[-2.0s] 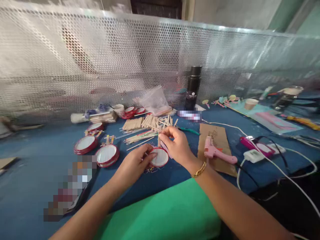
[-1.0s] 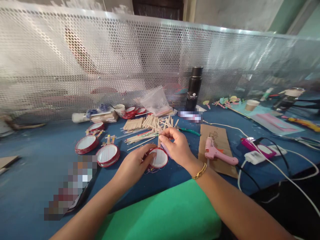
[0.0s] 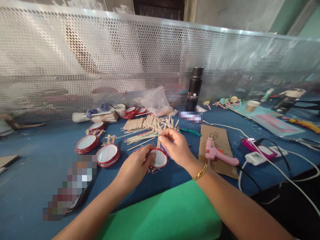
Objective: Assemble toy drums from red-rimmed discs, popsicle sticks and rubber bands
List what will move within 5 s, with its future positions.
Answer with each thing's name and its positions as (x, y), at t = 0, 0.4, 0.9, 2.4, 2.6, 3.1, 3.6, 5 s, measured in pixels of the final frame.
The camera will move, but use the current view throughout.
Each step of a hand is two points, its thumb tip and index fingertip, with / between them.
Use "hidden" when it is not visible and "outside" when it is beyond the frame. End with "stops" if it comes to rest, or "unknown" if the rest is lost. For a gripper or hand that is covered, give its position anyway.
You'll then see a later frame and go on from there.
red-rimmed toy drum with popsicle stick handle: (158, 158) (158, 159) (154, 154) (154, 154) (153, 154) (128, 164) (105, 195) (112, 193)
green-handled cutting pliers: (190, 132) (190, 132) (190, 132) (190, 132) (190, 132) (190, 132) (190, 132) (182, 130)
left hand: (154, 153)/(156, 154) (156, 153)/(158, 153) (150, 149)/(150, 140) (156, 154)/(153, 142) (158, 154)/(153, 143) (132, 158)/(132, 154) (106, 186)/(112, 176) (143, 138)/(143, 140)
right hand: (159, 137)/(160, 139) (159, 137)/(160, 139) (153, 148)/(155, 140) (157, 150)/(158, 140) (156, 150)/(157, 140) (156, 145)/(159, 139) (160, 138)/(162, 134) (182, 138)/(185, 135)

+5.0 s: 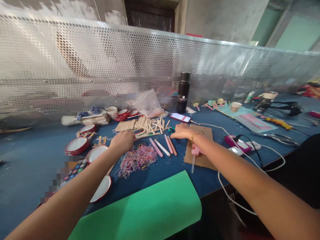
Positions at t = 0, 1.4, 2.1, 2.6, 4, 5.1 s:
green-handled cutting pliers: (171, 131) (152, 148) (153, 149) (153, 150) (163, 180) (163, 180)
small thin wooden stick piece: hidden (139, 136) (143, 136) (143, 135) hidden (156, 142)
left hand: (134, 139)/(134, 141) (137, 138)/(137, 141) (139, 137)/(142, 138) (138, 136)/(141, 137) (144, 146)/(147, 151) (156, 145)/(159, 146)
right hand: (171, 137)/(175, 135) (149, 161)/(151, 146) (151, 163)/(148, 153) (151, 164)/(148, 152) (154, 148)/(152, 151) (156, 148)/(158, 141)

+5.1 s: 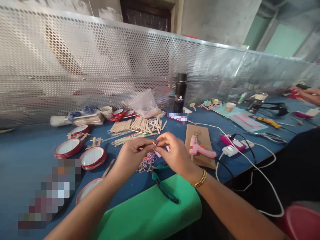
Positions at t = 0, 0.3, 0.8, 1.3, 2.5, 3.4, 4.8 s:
pink hot glue gun: (198, 149) (198, 149) (196, 148) (208, 136) (181, 155) (180, 154) (200, 149)
small thin wooden stick piece: (155, 143) (159, 145) (151, 139) (160, 148) (154, 145) (153, 144) (115, 138)
left hand: (155, 146)/(158, 146) (162, 144)/(161, 148) (148, 139)/(151, 137) (160, 153)/(159, 145) (154, 149)/(153, 134) (153, 149)/(153, 135) (112, 141)/(112, 125)
right hand: (155, 148)/(157, 142) (158, 149)/(161, 141) (202, 155)/(202, 151) (205, 136)/(201, 137) (189, 159)/(177, 162) (188, 159)/(176, 161) (202, 151)/(203, 144)

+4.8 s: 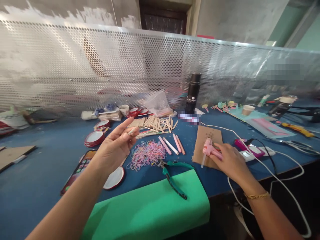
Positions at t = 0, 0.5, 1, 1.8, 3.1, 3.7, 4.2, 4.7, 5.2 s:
red-rimmed toy drum with popsicle stick handle: (114, 178) (107, 182) (110, 186) (143, 185) (144, 183) (120, 149) (110, 148) (112, 145) (112, 145)
small thin wooden stick piece: (134, 131) (115, 146) (108, 147) (137, 153) hidden hidden hidden hidden hidden
left hand: (132, 132)/(131, 119) (112, 149)/(116, 133) (101, 144)/(106, 132) (134, 148)/(136, 137) (119, 147)/(130, 146) (88, 165)/(94, 161) (113, 173)/(114, 166) (152, 154)/(155, 148) (163, 138)/(163, 126)
right hand: (213, 152)/(215, 145) (106, 195)/(118, 170) (107, 197)/(113, 179) (148, 194)/(142, 172) (147, 193)/(141, 168) (117, 157)/(119, 142) (105, 158)/(111, 139) (177, 137)/(175, 139) (159, 141)/(153, 134)

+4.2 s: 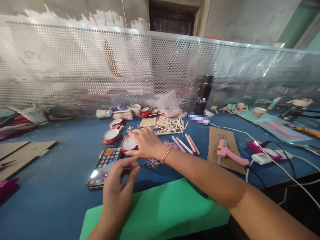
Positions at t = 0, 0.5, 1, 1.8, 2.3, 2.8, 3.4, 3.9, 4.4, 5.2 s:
red-rimmed white disc: hidden hidden hidden hidden hidden hidden (145, 111) (159, 131) (155, 131) (160, 138)
left hand: (138, 167)/(138, 161) (171, 150)/(174, 145) (181, 135)/(180, 124) (174, 130)/(173, 139) (177, 143)/(179, 134) (169, 144)/(183, 141) (171, 140)/(181, 139) (157, 123)/(159, 125) (158, 127)/(152, 121) (159, 134)/(166, 134)
right hand: (125, 153)/(130, 135) (193, 136)/(190, 138) (175, 139)/(169, 132) (186, 127)/(181, 129) (181, 128)/(179, 128) (157, 116)/(157, 118) (147, 110)/(146, 112) (160, 131)/(160, 133) (170, 138)/(166, 138) (170, 137)/(168, 138)

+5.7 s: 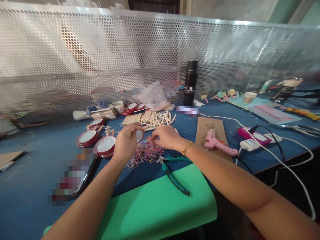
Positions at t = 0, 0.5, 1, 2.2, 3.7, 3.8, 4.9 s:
left hand: (135, 131)/(145, 131) (149, 135)/(152, 133) (150, 139)/(152, 138) (141, 131)/(144, 132) (147, 126)/(142, 128) (148, 128)/(143, 128) (146, 129)/(142, 129)
right hand: (153, 140)/(151, 141) (150, 134)/(152, 136) (153, 124)/(156, 126) (149, 131)/(148, 133) (146, 148)/(142, 124) (146, 147)/(142, 124) (146, 148)/(141, 128)

